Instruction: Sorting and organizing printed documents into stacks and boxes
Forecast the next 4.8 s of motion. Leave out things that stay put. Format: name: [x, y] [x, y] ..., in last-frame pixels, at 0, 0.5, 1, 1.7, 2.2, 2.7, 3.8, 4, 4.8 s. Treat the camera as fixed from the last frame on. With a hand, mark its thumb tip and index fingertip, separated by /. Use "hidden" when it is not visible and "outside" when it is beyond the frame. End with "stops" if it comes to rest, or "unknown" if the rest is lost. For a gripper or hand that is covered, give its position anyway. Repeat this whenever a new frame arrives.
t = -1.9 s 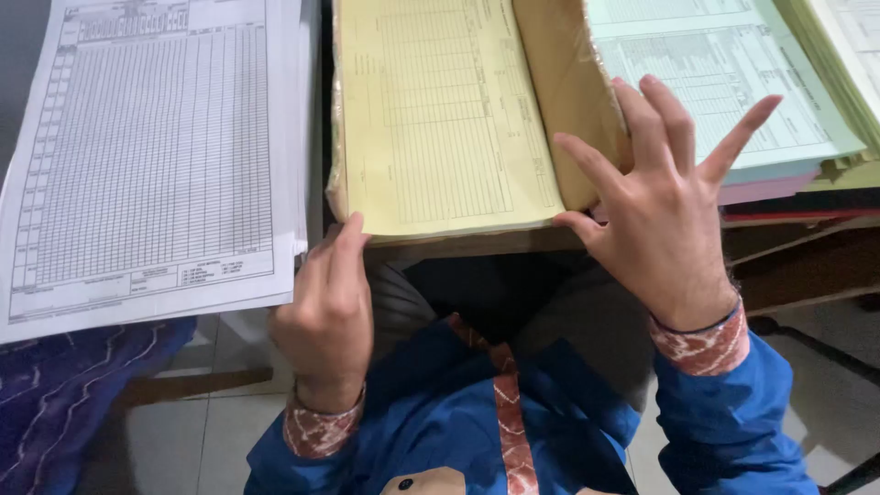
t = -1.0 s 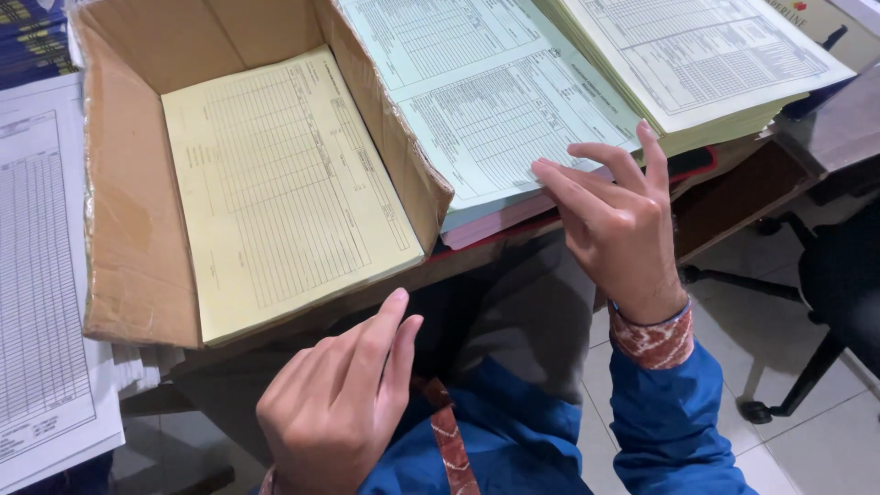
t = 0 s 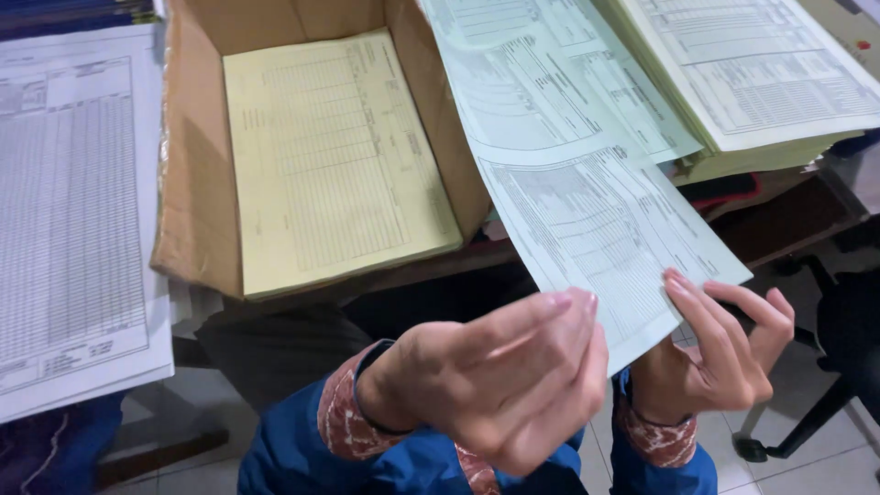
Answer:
light green two-panel form: [564, 158] [274, 211] [229, 211] [248, 151] [151, 227] [151, 227] [151, 227] [151, 227] hidden
white dense grid form: [72, 220] [72, 220] [72, 220] [72, 220] [136, 222] [116, 220] [359, 170] [353, 171] [329, 158]
left hand: [598, 366]/[589, 329] [315, 340]/[310, 335] [339, 314]/[345, 298] [232, 367]/[186, 364] outside/[4, 395] outside [392, 300]/[400, 282] [385, 286]/[389, 267] [386, 301]/[314, 262]
right hand: [667, 285]/[661, 288] [487, 284]/[479, 297] [432, 259]/[418, 266] [381, 309]/[395, 254] [386, 307]/[402, 263] [386, 305]/[402, 263] [398, 341]/[459, 291] [399, 331]/[438, 288] [416, 297]/[455, 250]

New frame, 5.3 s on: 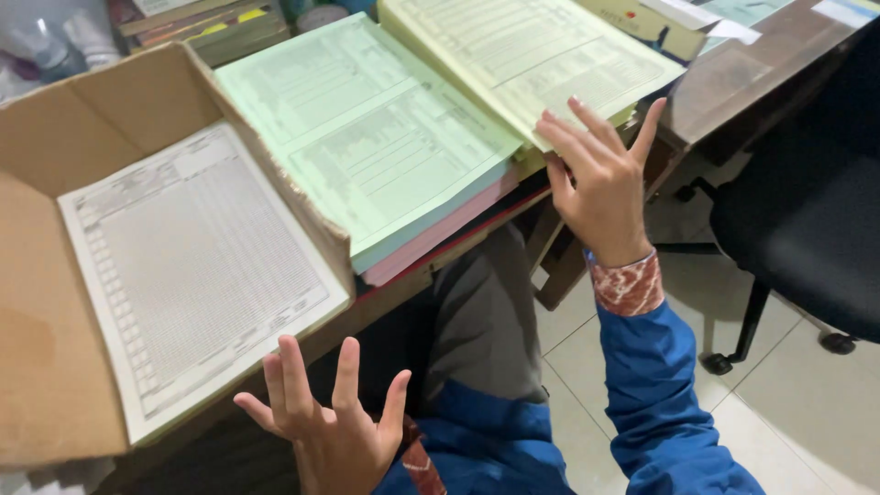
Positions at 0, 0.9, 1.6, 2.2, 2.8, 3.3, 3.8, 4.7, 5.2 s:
yellow table form: [529, 48] [250, 317] outside [125, 334] [137, 302] stops
light green two-panel form: [360, 127] [360, 127] [360, 127] [360, 127] [360, 127] [360, 127] [370, 138] [311, 216] [226, 335]
left hand: [406, 371]/[352, 341] [315, 333]/[337, 310] outside/[195, 489] [303, 403]/[250, 393] [282, 390]/[216, 377] [290, 383]/[222, 373] [319, 395]/[252, 387] [304, 370]/[289, 380] outside/[151, 465]
right hand: [546, 149]/[538, 126] [503, 289]/[497, 290] [294, 423]/[278, 417] [314, 395]/[307, 344] [309, 380]/[305, 332] [354, 350]/[375, 307] [450, 234]/[421, 234] [449, 344]/[450, 356] [328, 439]/[322, 445]

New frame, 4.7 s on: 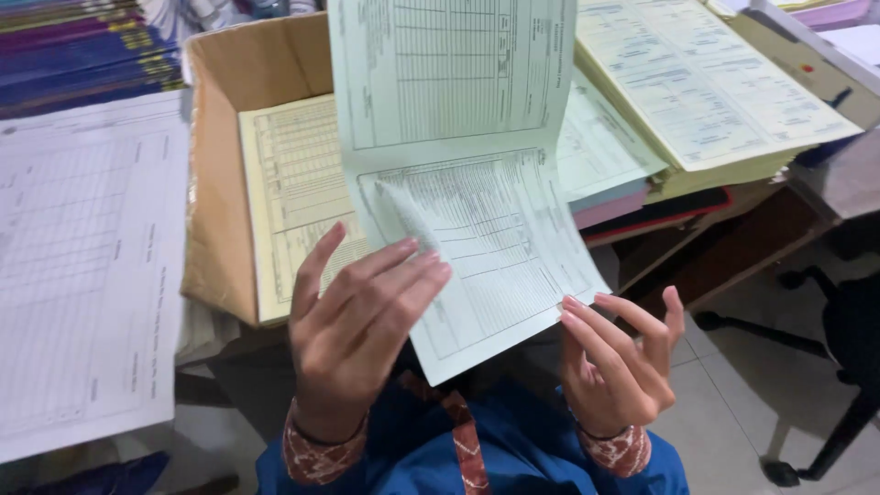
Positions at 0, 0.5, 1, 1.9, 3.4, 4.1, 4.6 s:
light green two-panel form: [461, 165] [356, 248] [347, 189] stops
white table form with black logo: [85, 268] [85, 268] [85, 268] [108, 257] [285, 304] [313, 375] [293, 375]
left hand: [448, 279]/[443, 278] [264, 338]/[295, 320] [358, 328]/[340, 305] [23, 442]/outside [120, 463]/[67, 424] [251, 464]/outside [282, 457]/[279, 456]
right hand: [561, 309]/[560, 318] [431, 354]/[426, 357] [421, 318]/[415, 307] [380, 322]/[405, 278] [366, 246]/[355, 232] [469, 151]/[468, 114] [437, 362]/[433, 304]

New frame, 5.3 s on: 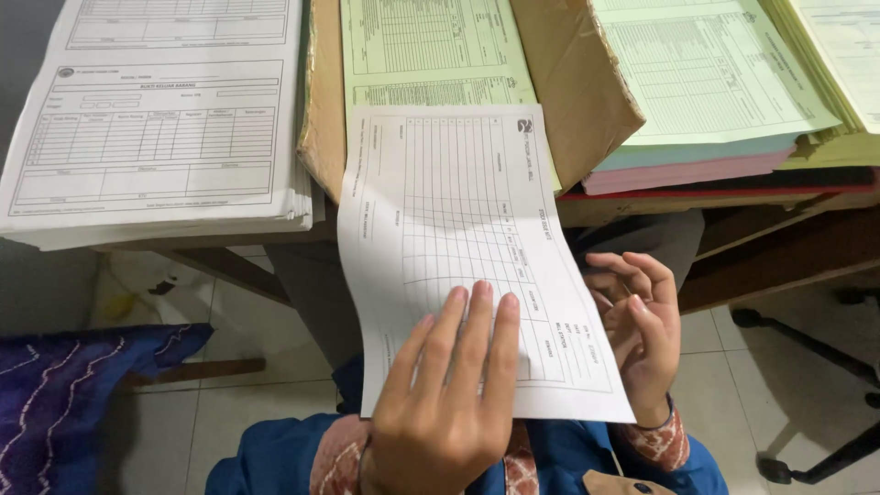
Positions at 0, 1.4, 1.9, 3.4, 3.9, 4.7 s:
white table form with black logo: [461, 261] [451, 108] [485, 38] stops
yellow four-panel form: [846, 48] [846, 48] [846, 48] outside outside outside
left hand: [502, 320]/[512, 299] [461, 264]/[447, 225] [457, 257]/[410, 220] [699, 287]/[701, 254] [851, 258]/outside outside
right hand: [633, 299]/[627, 261] [479, 268]/[497, 223] [472, 261]/[492, 214] outside outside outside

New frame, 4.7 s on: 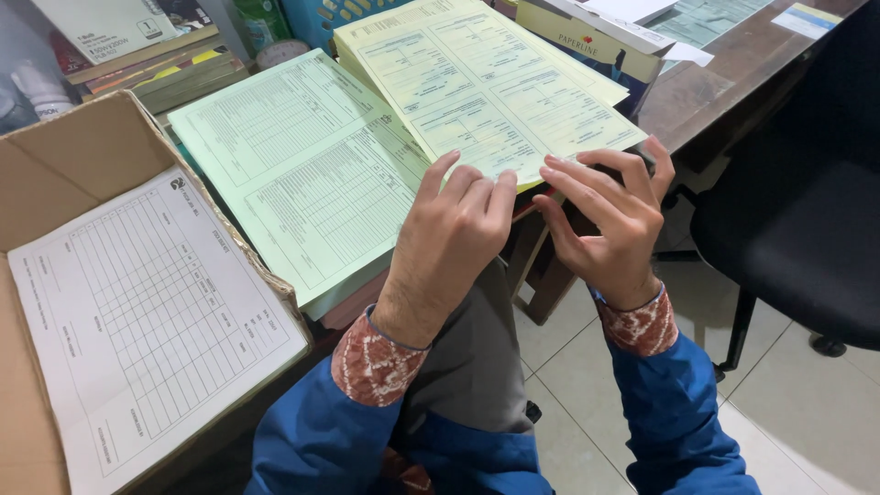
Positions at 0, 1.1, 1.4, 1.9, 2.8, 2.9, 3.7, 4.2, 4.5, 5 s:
yellow four-panel form: [484, 89] [294, 340] [275, 309] [290, 331] [129, 393] [140, 376] [120, 315] [71, 344] stops
light green two-panel form: [305, 168] [305, 168] [305, 168] [305, 168] [305, 168] [305, 168] [305, 168] [293, 189] [282, 189] [131, 334]
left hand: [493, 181]/[504, 176] [140, 466]/[153, 459] [174, 418]/[180, 398] [191, 440]/[189, 438] outside/[147, 457] outside/[155, 479] [258, 447]/[202, 410] [238, 465]/[191, 430] [252, 454]/[200, 429] [209, 460]/[182, 478]
right hand: [534, 192]/[542, 175] [458, 240]/[465, 236] [434, 290]/[440, 269] [502, 322]/[454, 319] outside outside/[173, 467] [247, 375]/[232, 378] [376, 260]/[341, 268] [351, 250]/[372, 256] [235, 463]/[209, 464]

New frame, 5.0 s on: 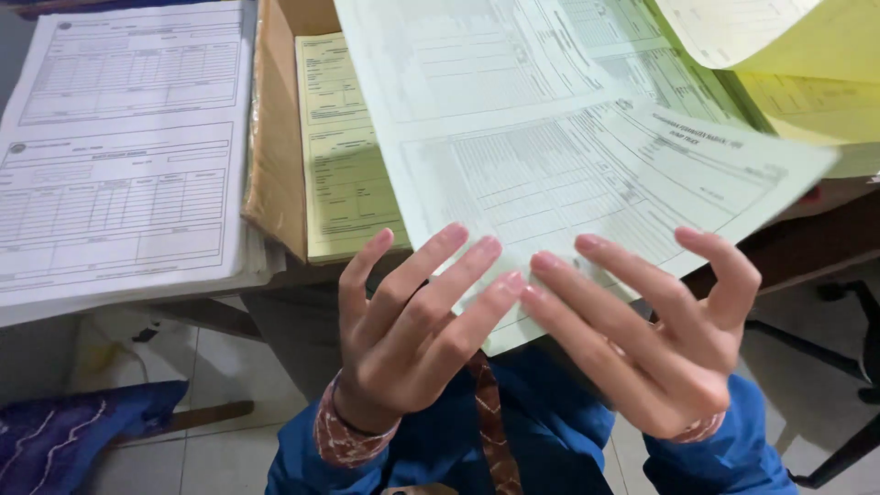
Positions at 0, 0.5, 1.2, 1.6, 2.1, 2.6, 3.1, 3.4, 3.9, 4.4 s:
light green two-panel form: [550, 138] [434, 172] [407, 132] [407, 132] [407, 132] [407, 132] [407, 132] [407, 132] hidden hidden
white two-panel receipt form: [124, 144] [124, 144] [124, 144] [124, 144] [124, 144] [133, 186] [119, 189] [257, 195] [471, 183] [442, 147]
left hand: [515, 281]/[510, 281] [409, 317]/[407, 317] [434, 273]/[408, 243] [383, 275]/[316, 249] [205, 312]/[151, 280] [158, 307]/[163, 311] [90, 295]/[79, 297] [349, 316]/[339, 320] [514, 330]/[526, 304] [472, 268]/[476, 246]
right hand: [545, 293]/[523, 283] [528, 269]/[494, 258] [467, 274]/[477, 229] [538, 227]/[581, 211] [541, 251]/[556, 245] [507, 260]/[521, 252] [485, 262]/[492, 259] [483, 288]/[520, 285] [598, 291]/[580, 306] [500, 299]/[513, 276]

